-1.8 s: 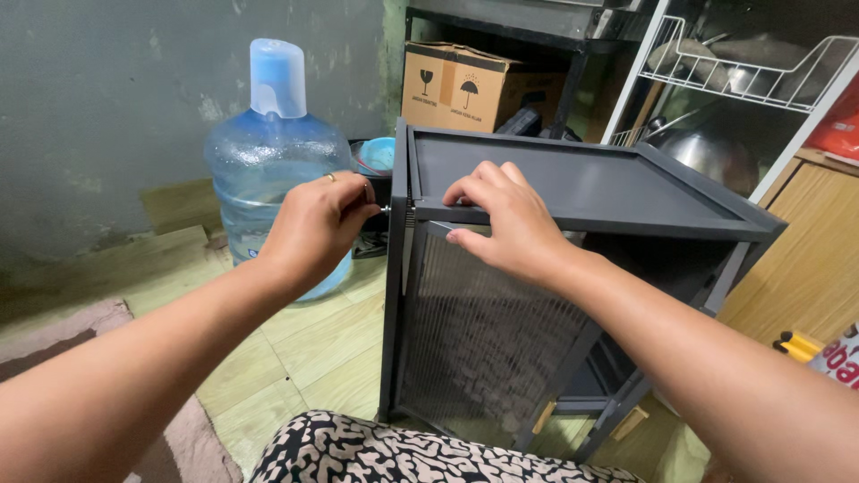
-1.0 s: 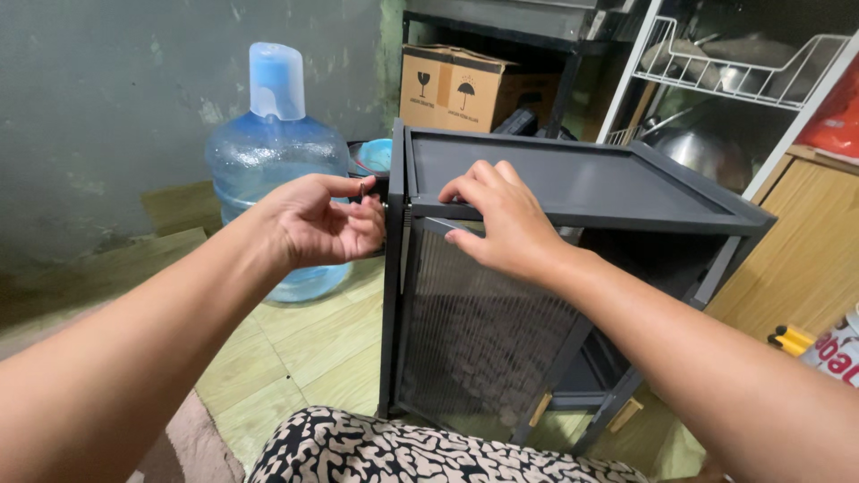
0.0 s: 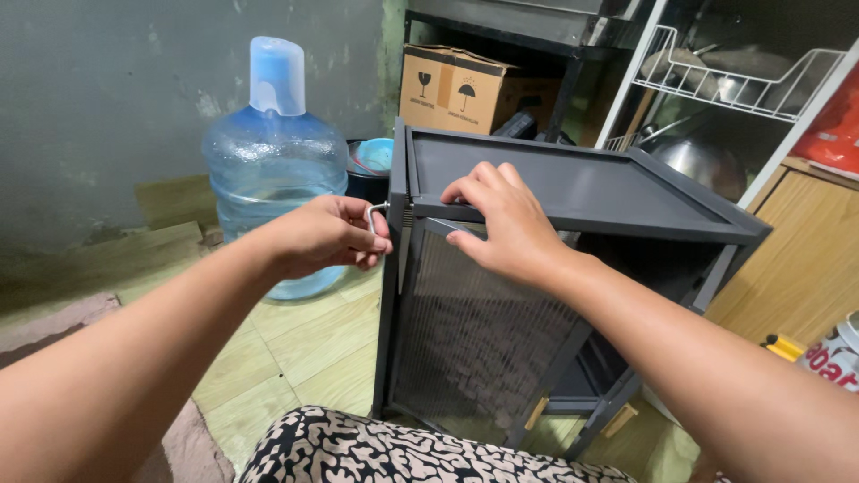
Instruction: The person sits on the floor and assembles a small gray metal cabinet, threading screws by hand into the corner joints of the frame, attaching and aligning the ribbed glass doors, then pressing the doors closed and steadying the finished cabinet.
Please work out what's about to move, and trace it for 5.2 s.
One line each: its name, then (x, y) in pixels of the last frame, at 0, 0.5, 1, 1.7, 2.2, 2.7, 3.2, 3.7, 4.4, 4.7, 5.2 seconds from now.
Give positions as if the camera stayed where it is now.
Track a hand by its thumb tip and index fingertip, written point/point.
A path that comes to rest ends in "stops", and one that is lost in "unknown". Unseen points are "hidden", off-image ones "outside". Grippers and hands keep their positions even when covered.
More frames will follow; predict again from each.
silver L-shaped hex key: (370, 219) (370, 224) (369, 223) (370, 207) (367, 226) (367, 225) (367, 219) (378, 205) (372, 206) (376, 205) (365, 172)
left hand: (384, 243)/(382, 237) (380, 216)/(380, 239) (382, 214)/(377, 237) (376, 214)/(373, 235) (374, 208)/(378, 237) (378, 209)/(372, 236) (374, 236)/(374, 237) (367, 218)/(375, 210) (378, 193)/(366, 212) (377, 188)/(360, 200) (372, 195)/(367, 187)

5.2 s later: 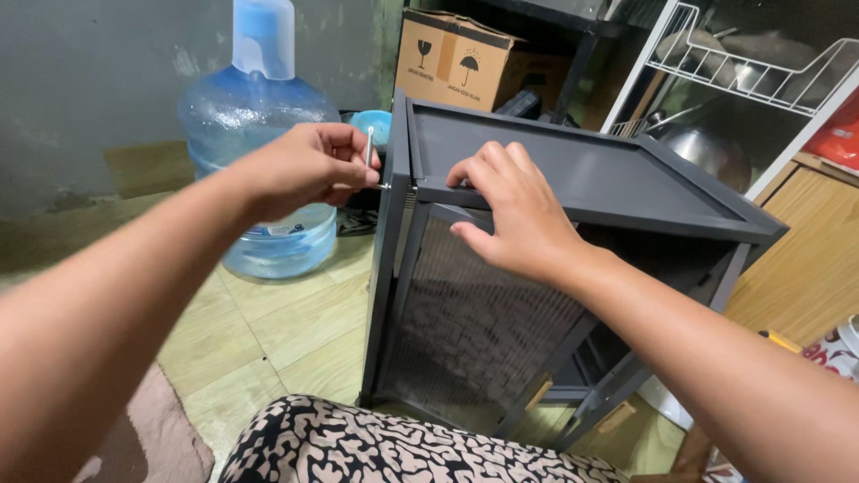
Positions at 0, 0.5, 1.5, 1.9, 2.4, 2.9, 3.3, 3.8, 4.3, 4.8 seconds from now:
silver L-shaped hex key: (369, 153) (369, 159) (371, 180) (373, 186) (374, 193) (376, 201) (387, 253) (398, 218) (373, 206) (369, 217)
left hand: (375, 179)/(370, 169) (380, 195)/(371, 179) (387, 164)/(374, 197) (380, 189)/(368, 185) (389, 173)/(374, 204) (378, 200)/(377, 214) (383, 225)/(389, 224) (397, 190)/(400, 190) (372, 206)/(376, 213) (375, 190)/(378, 207)
right hand: (456, 234)/(460, 189) (457, 234)/(459, 189) (459, 237)/(461, 192) (462, 238)/(464, 196) (463, 236)/(465, 193) (464, 236)/(464, 193) (466, 237)/(464, 193) (415, 232)/(430, 247) (400, 229)/(413, 254) (464, 205)/(474, 207)

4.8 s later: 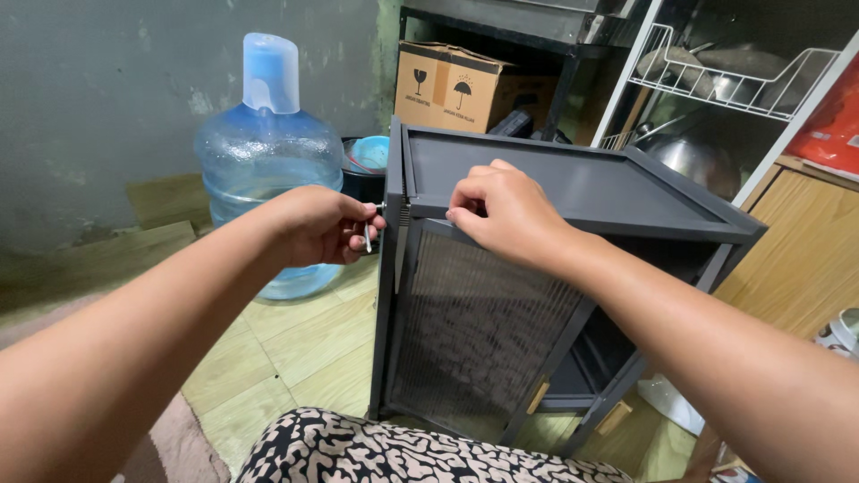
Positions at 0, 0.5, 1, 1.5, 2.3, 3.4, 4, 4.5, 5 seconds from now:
silver L-shaped hex key: (368, 232) (366, 234) (367, 227) (371, 207) (368, 219) stops
left hand: (372, 206)/(375, 222) (377, 208)/(379, 229) (376, 219)/(378, 236) (372, 223)/(372, 236) (352, 198)/(370, 225) (369, 212)/(366, 215) (373, 207)/(360, 221) (372, 201)/(378, 251) (376, 216)/(373, 227)
right hand: (454, 216)/(464, 217) (452, 218)/(463, 219) (450, 279)/(447, 183) (449, 279)/(447, 188) (451, 274)/(446, 192) (453, 272)/(447, 197) (463, 268)/(447, 194) stops

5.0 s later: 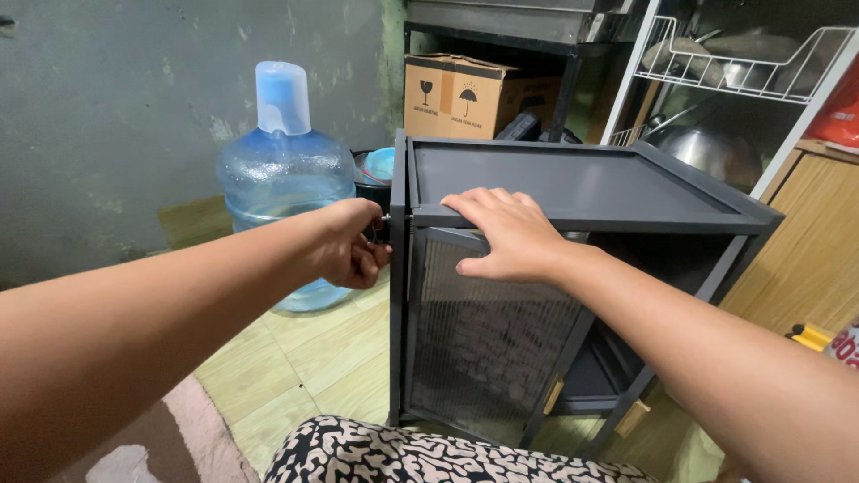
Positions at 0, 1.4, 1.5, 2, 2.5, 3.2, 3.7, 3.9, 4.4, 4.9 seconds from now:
silver L-shaped hex key: (374, 231) (369, 191) (371, 191) (373, 191) (368, 192) (372, 217) (372, 225) (381, 220) (381, 217) (374, 221)
left hand: (382, 225)/(380, 236) (377, 212)/(381, 213) (378, 214)/(377, 216) (375, 219)/(370, 217) (374, 223)/(368, 218) (356, 220)/(372, 214) (375, 216)/(377, 229) (380, 220)/(376, 227) (381, 232)/(374, 223) (374, 228)/(379, 232)

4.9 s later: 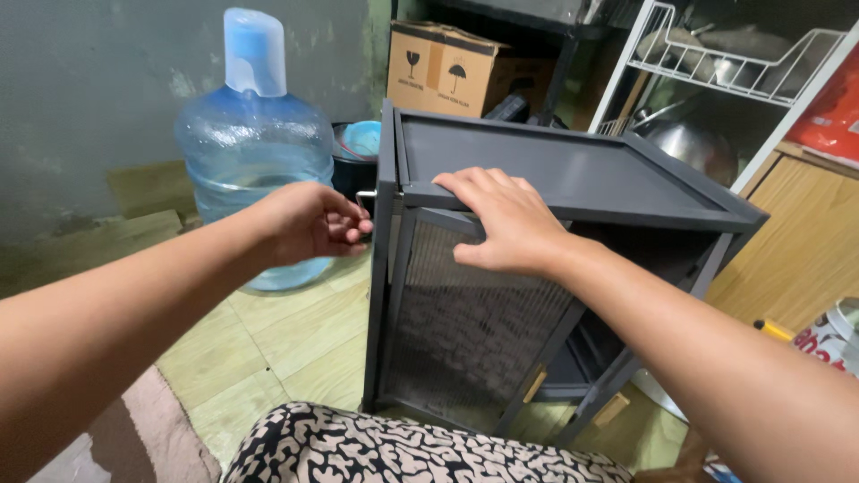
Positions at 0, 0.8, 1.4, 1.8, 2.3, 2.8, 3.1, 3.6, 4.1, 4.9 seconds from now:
silver L-shaped hex key: (360, 201) (356, 157) (360, 173) (362, 176) (363, 176) (368, 199) (371, 213) (375, 234) (349, 214) (373, 196)
left hand: (359, 209)/(365, 213) (371, 183)/(360, 178) (354, 160)/(342, 199) (377, 187)/(363, 196) (384, 196)/(362, 188) (376, 174)/(355, 204) (377, 192)/(374, 219) (367, 204)/(372, 222) (350, 209)/(356, 216) (367, 195)/(371, 189)

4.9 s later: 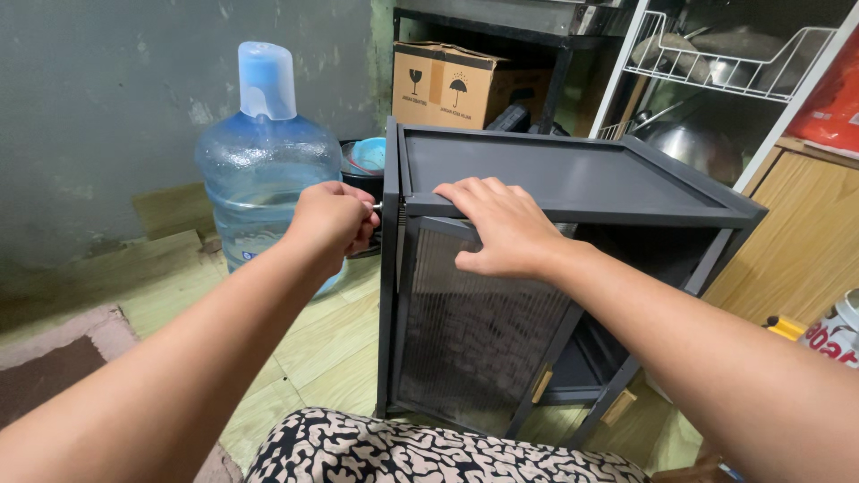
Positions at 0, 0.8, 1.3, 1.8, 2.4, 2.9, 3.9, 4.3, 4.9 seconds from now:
left hand: (366, 206)/(370, 200) (364, 203)/(368, 201) (361, 195)/(359, 215) (365, 188)/(368, 232) (367, 186)/(360, 224) (362, 183)/(362, 221) (348, 177)/(365, 221) (364, 190)/(337, 235) (363, 214)/(375, 247)

